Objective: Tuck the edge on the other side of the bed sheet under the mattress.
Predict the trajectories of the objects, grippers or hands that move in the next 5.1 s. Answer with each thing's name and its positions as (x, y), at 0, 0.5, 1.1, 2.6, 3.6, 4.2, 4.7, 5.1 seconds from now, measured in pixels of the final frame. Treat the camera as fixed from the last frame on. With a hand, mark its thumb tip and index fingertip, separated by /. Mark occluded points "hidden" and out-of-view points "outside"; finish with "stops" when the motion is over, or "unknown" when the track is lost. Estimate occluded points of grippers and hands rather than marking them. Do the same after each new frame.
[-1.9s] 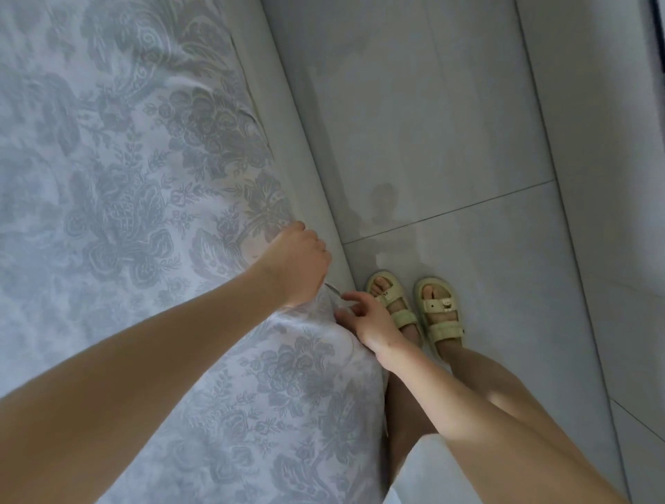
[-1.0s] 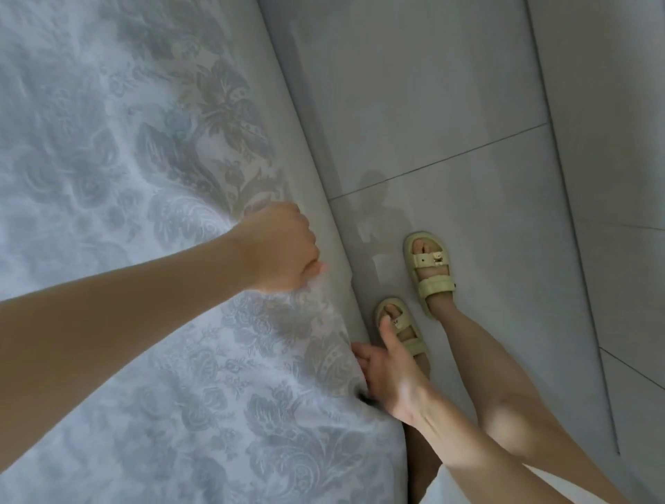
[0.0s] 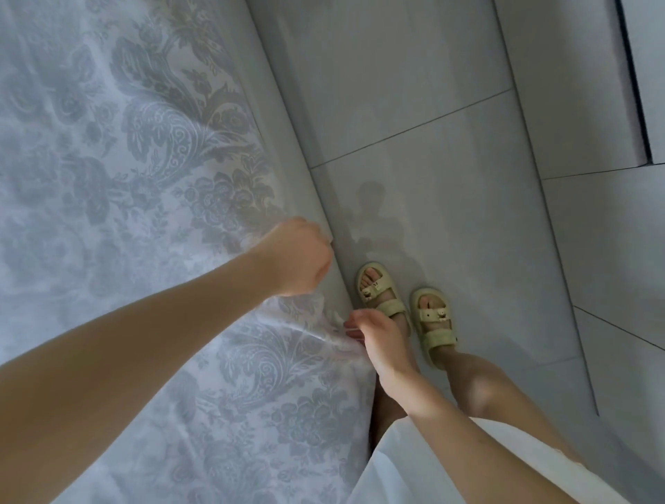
grey floral bed sheet: (156, 239) (213, 312) (226, 323) (259, 417) outside outside outside outside
left hand: (335, 257)/(319, 261) (348, 286)/(330, 288) (377, 330)/(336, 323) (384, 415)/(358, 407) outside outside outside outside
right hand: (357, 317)/(346, 318) (363, 321)/(344, 320) (377, 367)/(329, 405) (387, 440)/(341, 473) outside outside outside outside

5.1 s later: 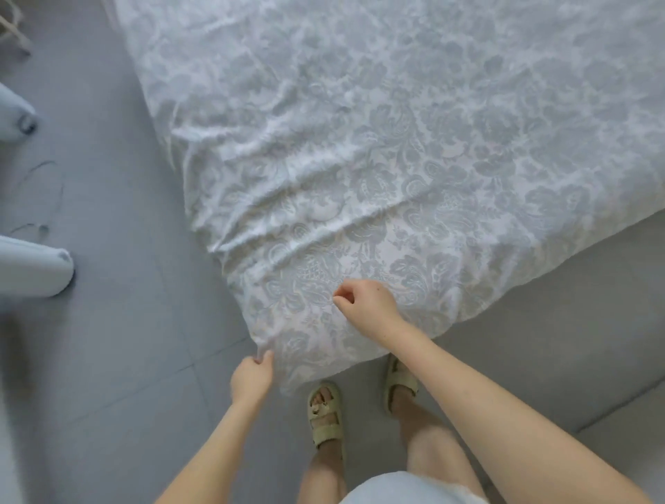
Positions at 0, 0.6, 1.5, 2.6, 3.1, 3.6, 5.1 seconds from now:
grey floral bed sheet: (374, 156) (342, 172) (342, 200) (369, 195) (352, 182) (357, 106) (331, 180)
left hand: (268, 352)/(263, 374) (276, 375)/(288, 367) (271, 393)/(276, 388) (262, 407)/(263, 389) (241, 344)/(283, 305) (247, 291)/(313, 261) (275, 379)/(289, 361)
right hand: (338, 292)/(333, 297) (259, 337)/(257, 340) (252, 363)/(271, 351) (235, 377)/(272, 338) (141, 357)/(206, 350) (258, 276)/(274, 229) (252, 352)/(269, 337)

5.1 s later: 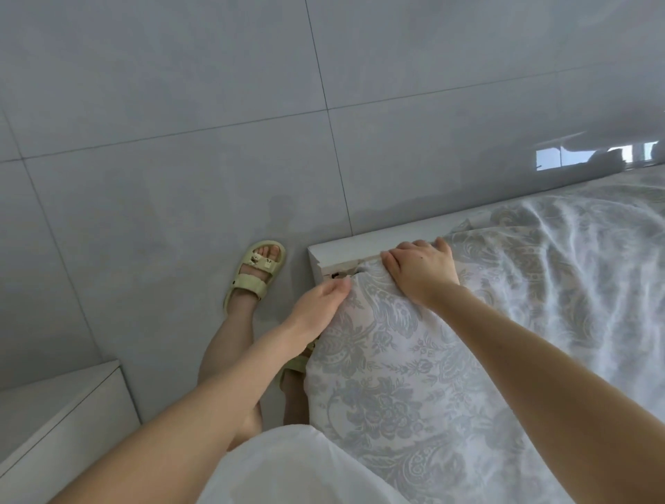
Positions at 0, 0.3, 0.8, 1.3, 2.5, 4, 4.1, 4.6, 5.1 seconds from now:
grey floral bed sheet: (509, 333) (503, 334) (503, 334) (526, 381) (471, 376) outside outside outside outside
left hand: (348, 276)/(357, 288) (301, 310)/(314, 321) (306, 430)/(312, 440) (323, 430)/(334, 439) (333, 432)/(348, 425) (313, 470)/(326, 462) (325, 485)/(342, 482) outside outside
right hand: (385, 250)/(387, 264) (389, 271)/(388, 264) (356, 455)/(343, 414) (332, 405)/(345, 381) (313, 363)/(344, 332) (311, 414)/(329, 401) (328, 467)/(341, 458) outside outside

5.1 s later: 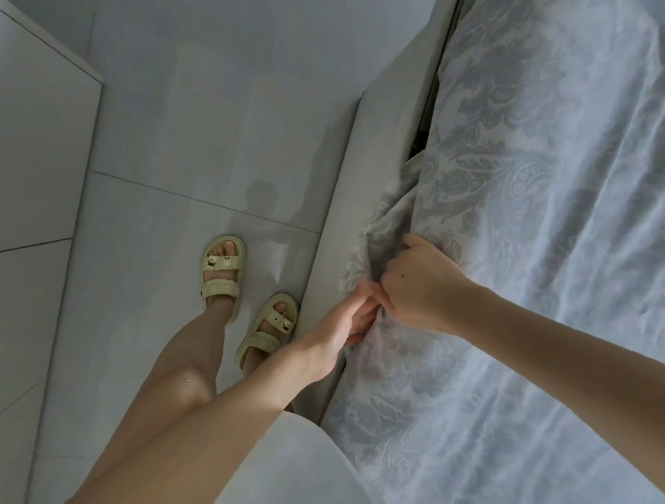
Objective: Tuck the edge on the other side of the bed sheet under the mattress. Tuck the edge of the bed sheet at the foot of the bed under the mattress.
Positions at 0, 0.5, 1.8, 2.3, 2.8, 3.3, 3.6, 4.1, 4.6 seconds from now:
grey floral bed sheet: (530, 260) (504, 259) (485, 247) (558, 292) (558, 292) (558, 292) (558, 292) (519, 321) (479, 290)
left hand: (365, 277)/(397, 293) (310, 252)/(341, 273) (366, 245)/(396, 267) (297, 167)/(321, 191) outside outside outside outside outside/(624, 99)
right hand: (373, 283)/(404, 296) (368, 261)/(376, 270) (364, 191)/(410, 188) (435, 165)/(494, 155) (622, 110)/(594, 114) outside (658, 47)/outside (593, 78)/(622, 122) (629, 87)/(613, 114)

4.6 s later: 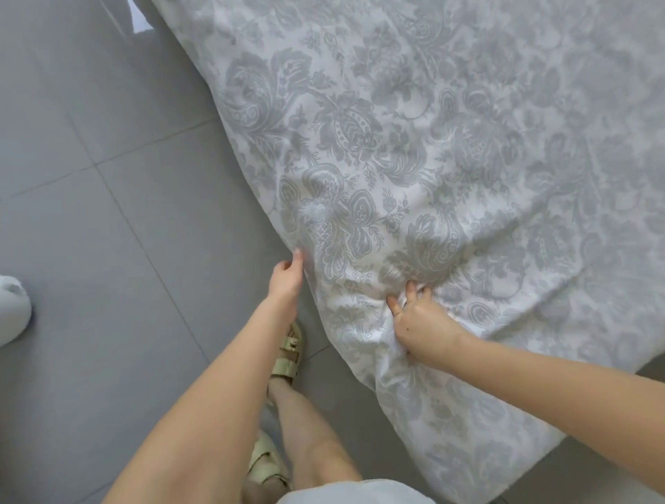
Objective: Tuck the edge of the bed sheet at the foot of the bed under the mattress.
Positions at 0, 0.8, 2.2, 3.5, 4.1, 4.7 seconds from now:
grey floral bed sheet: (457, 197) (399, 207) (368, 98) outside outside outside
left hand: (298, 246)/(292, 261) (251, 275)/(246, 280) (141, 112)/(105, 107) outside outside outside
right hand: (410, 331)/(397, 302) (307, 262)/(321, 259) (176, 193)/(212, 217) outside outside outside

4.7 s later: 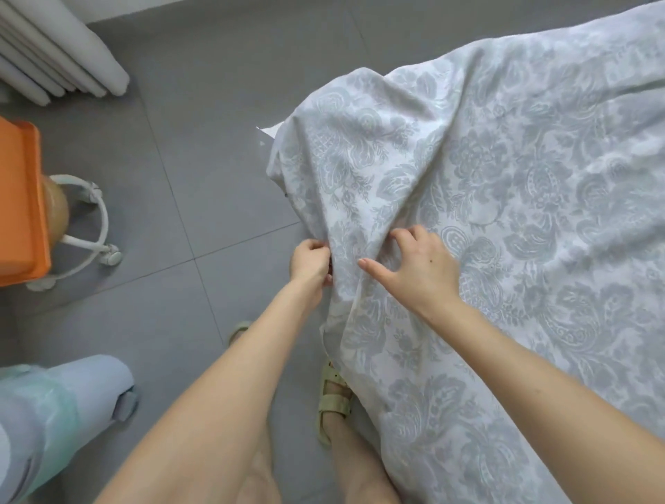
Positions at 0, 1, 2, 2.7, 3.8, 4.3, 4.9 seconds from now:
grey floral bed sheet: (499, 239) (414, 194) (465, 107) (448, 124) (447, 138) (457, 151) (492, 188)
left hand: (329, 251)/(334, 249) (239, 132)/(226, 144) (311, 123)/(296, 147) (294, 63)/(281, 76) (289, 114)/(290, 129) (290, 124)/(285, 136) (318, 166)/(319, 162)
right hand: (360, 256)/(391, 236) (379, 127)/(399, 123) (423, 137)/(422, 148) (364, 47)/(365, 54) (385, 82)/(388, 89) (388, 72)/(388, 71) (379, 259)/(399, 205)

